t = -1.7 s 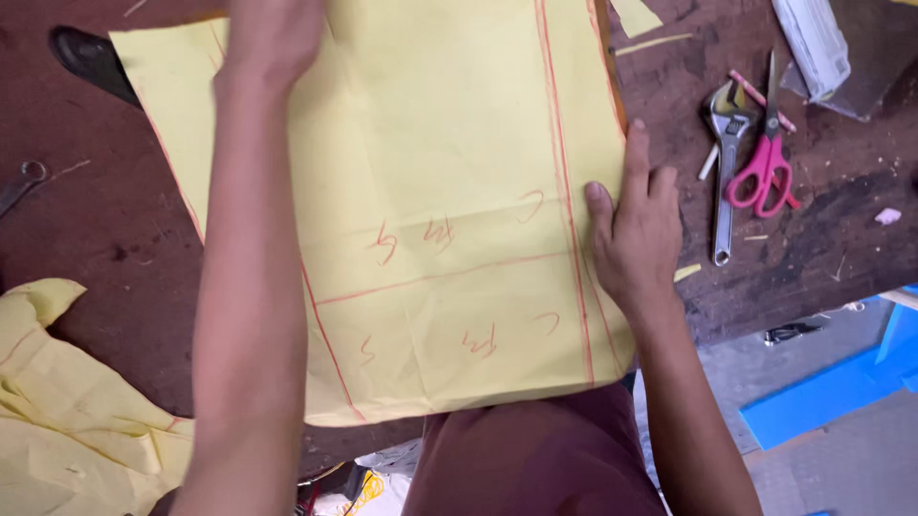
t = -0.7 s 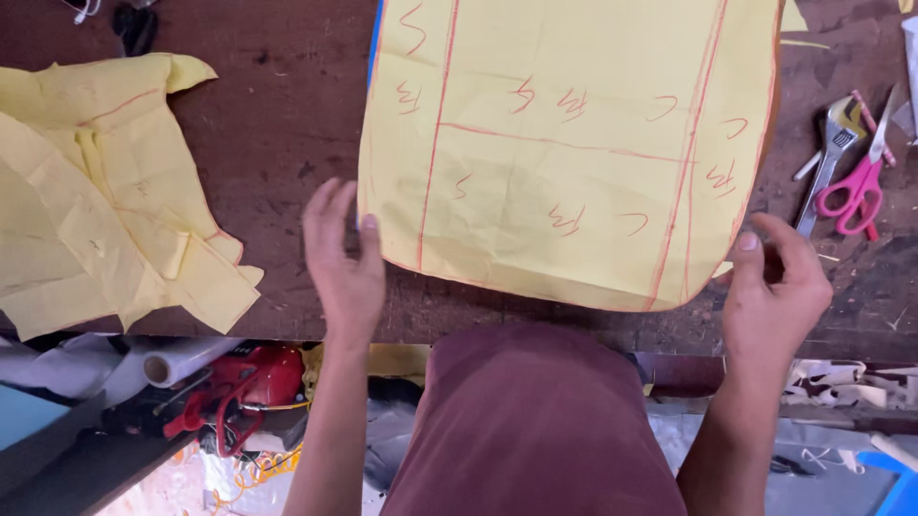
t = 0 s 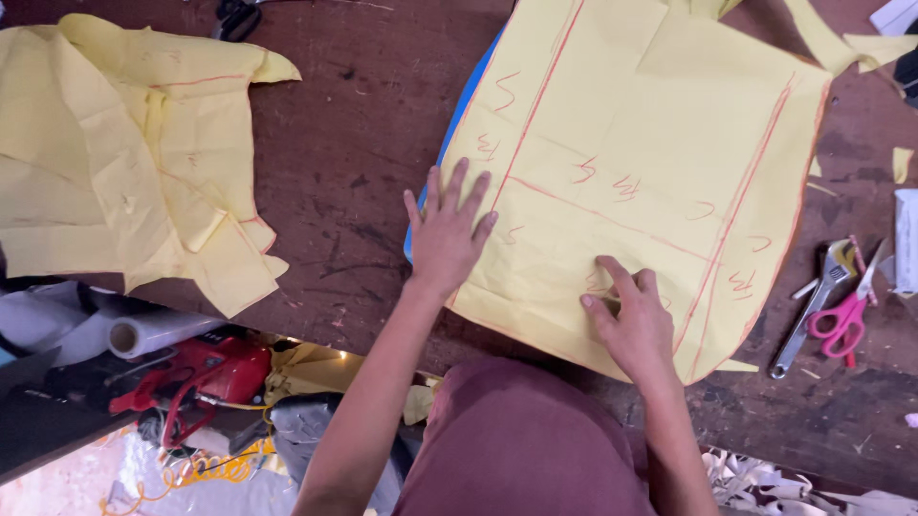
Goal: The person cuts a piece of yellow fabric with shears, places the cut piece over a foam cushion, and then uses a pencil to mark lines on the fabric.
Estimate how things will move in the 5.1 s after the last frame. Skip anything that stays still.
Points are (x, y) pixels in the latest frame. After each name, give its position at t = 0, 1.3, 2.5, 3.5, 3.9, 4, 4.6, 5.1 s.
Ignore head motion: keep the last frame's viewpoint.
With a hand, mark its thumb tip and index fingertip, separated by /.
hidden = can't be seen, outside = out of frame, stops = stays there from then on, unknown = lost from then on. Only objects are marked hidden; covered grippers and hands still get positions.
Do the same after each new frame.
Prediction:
yellow fabric piece with red markings: (624, 165) (641, 151) (611, 157) (626, 175) (640, 175) (640, 164) (639, 178) (626, 181)
left hand: (497, 217)/(486, 175) (471, 153)/(452, 124) (464, 148)/(442, 118) (464, 159)/(442, 127) (469, 158)/(449, 127) (470, 160)/(449, 128) (476, 153)/(454, 120) outside
right hand: (587, 299)/(606, 258) (587, 205)/(601, 168) outside outside (556, 55)/(576, 4) (551, 121)/(562, 82) (809, 246)/(893, 219) (641, 68)/(652, 35)

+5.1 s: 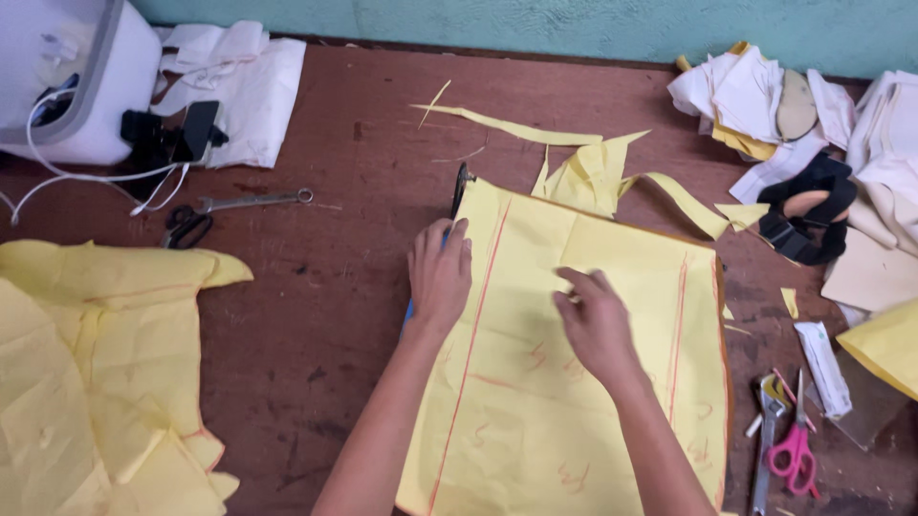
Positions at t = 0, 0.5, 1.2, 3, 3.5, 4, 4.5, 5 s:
yellow fabric piece with red markings: (567, 365) (569, 334) (549, 319) (587, 383) (577, 398) (580, 399) (575, 398) (585, 404)
right hand: (557, 299)/(560, 273) (490, 211)/(491, 201) (481, 220)/(479, 192) outside/(797, 512) outside/(754, 500) (705, 506)/(751, 488) (700, 494)/(746, 471) (711, 489)/(753, 459)

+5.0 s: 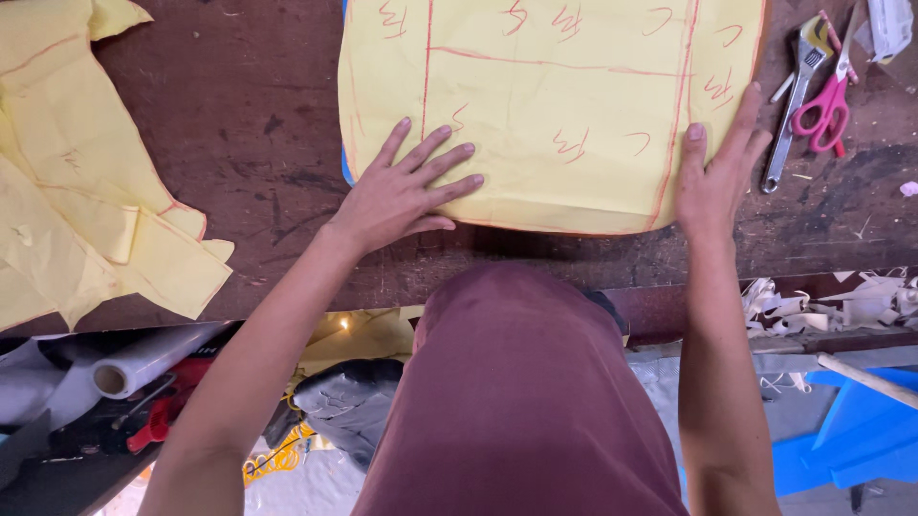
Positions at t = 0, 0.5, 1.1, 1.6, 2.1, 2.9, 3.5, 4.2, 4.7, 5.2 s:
yellow fabric piece with red markings: (552, 50) (545, 47) (558, 48) (545, 35) (551, 45) (561, 49) (563, 10) (532, 25) (564, 16) (570, 10)
blue and orange foam seat cushion: (346, 165) (346, 165) (346, 165) (346, 165) (346, 165) (346, 165) (346, 165) outside outside outside
left hand: (454, 234)/(485, 177) (443, 220)/(469, 155) (404, 149)/(416, 98) (347, 172)/(325, 156) (347, 181)/(335, 157) (457, 112)/(431, 59) outside outside outside outside
right hand: (696, 125)/(758, 89) (695, 129)/(749, 98) (709, 132)/(766, 101) (578, 197)/(614, 145) (618, 193)/(657, 153) (567, 185)/(583, 139) (581, 145)/(586, 114) (686, 118)/(709, 85) (755, 49)/(776, 35) (761, 51)/(773, 43)

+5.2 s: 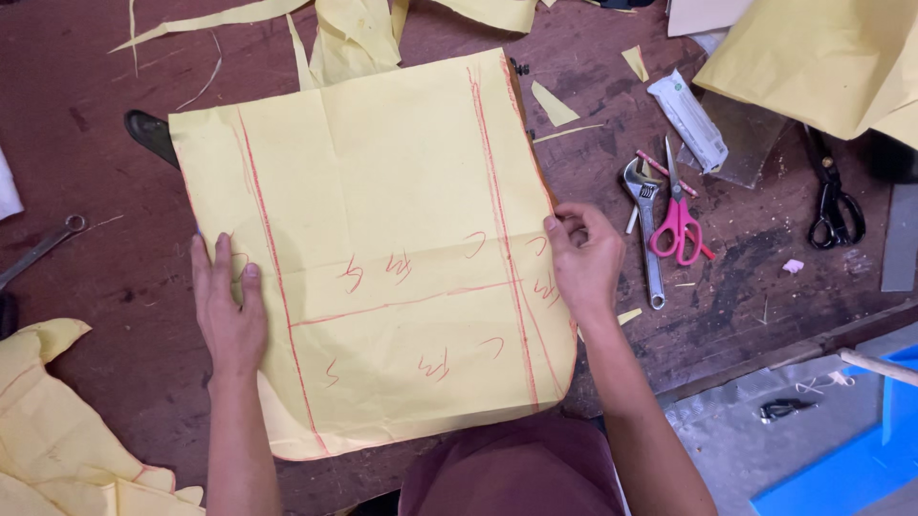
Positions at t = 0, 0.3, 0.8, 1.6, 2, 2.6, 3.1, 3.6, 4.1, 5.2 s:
yellow fabric piece with red markings: (384, 258) (388, 260) (388, 265) (385, 243) (371, 241) (364, 236) (378, 254) (375, 258) (360, 245) (365, 245)
red marking pencil: (706, 251) (706, 251) (706, 251) (706, 251) (706, 251) (706, 251) (705, 270) (549, 149) (463, 86) (446, 56)
left hand: (252, 265)/(224, 235) (244, 260)/(213, 231) (209, 242)/(199, 241) (470, 56)/(465, 46) (454, 54)/(446, 46) (452, 62)/(447, 49) (452, 76)/(447, 63) (457, 61)/(452, 61) (448, 54)/(443, 53) (447, 51)/(442, 51)
right hand: (551, 223)/(558, 212) (556, 224)/(562, 213) (558, 226)/(566, 214) (552, 211)/(562, 186) (541, 206)/(550, 179) (631, 225)/(641, 211) (706, 273)/(716, 269) (565, 165)/(561, 147) (474, 95)/(472, 78) (460, 65)/(455, 50)

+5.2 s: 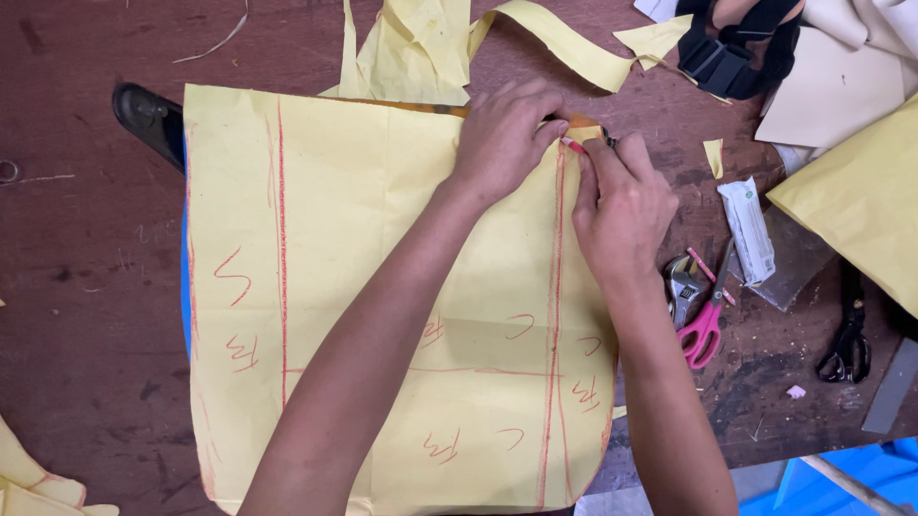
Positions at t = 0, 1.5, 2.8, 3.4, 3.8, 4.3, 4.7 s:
yellow fabric piece with red markings: (402, 301) (403, 285) (404, 295) (397, 299) (415, 314) stops
red marking pencil: (575, 148) (661, 226) (574, 103) (617, 156) (640, 379) outside outside
left hand: (564, 125)/(557, 121) (563, 108)/(587, 66) (550, 105)/(565, 74) (549, 109)/(563, 77) (548, 158)/(562, 117) outside outside
right hand: (586, 163)/(587, 146) (653, 235)/(655, 219) (581, 110)/(580, 101) (621, 168)/(622, 156) (661, 368)/(635, 357) outside outside

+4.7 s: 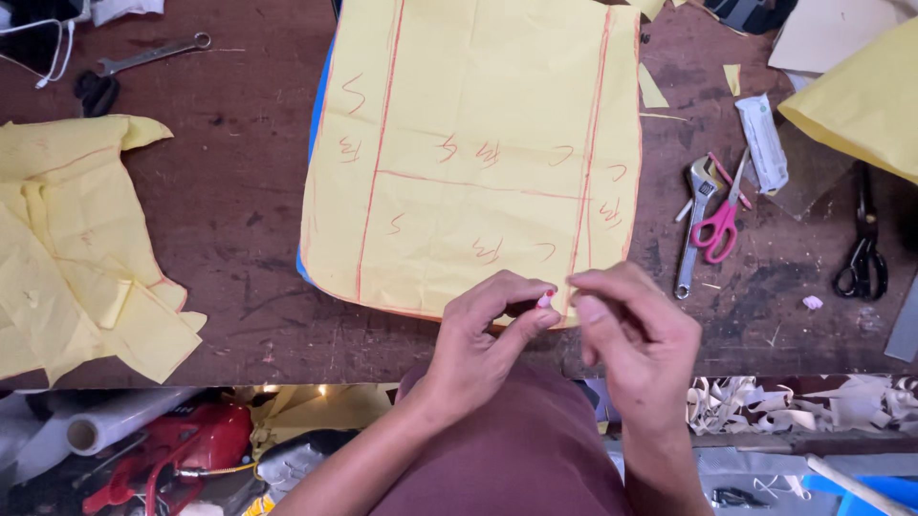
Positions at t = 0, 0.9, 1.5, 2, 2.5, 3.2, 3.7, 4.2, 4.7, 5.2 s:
red marking pencil: (546, 300) (559, 332) (558, 330) (548, 323) (551, 320) (554, 312) (558, 311) (570, 310) (574, 326) (573, 321)
left hand: (548, 315)/(546, 293) (551, 343)/(552, 323) (547, 341)/(550, 325) (541, 335)/(543, 322) (542, 329)/(546, 319) (540, 318)/(539, 310) (544, 319)/(548, 300) (553, 323)/(560, 304) (553, 338)/(566, 317) (566, 331)/(570, 321)
right hand: (587, 304)/(578, 287) (574, 336)/(566, 321) (570, 337)/(565, 329) (561, 331)/(557, 322) (564, 321)/(561, 319) (561, 317)/(558, 314) (565, 319)/(560, 313) (576, 324)/(570, 318) (580, 333)/(580, 334) (584, 330)/(578, 319)

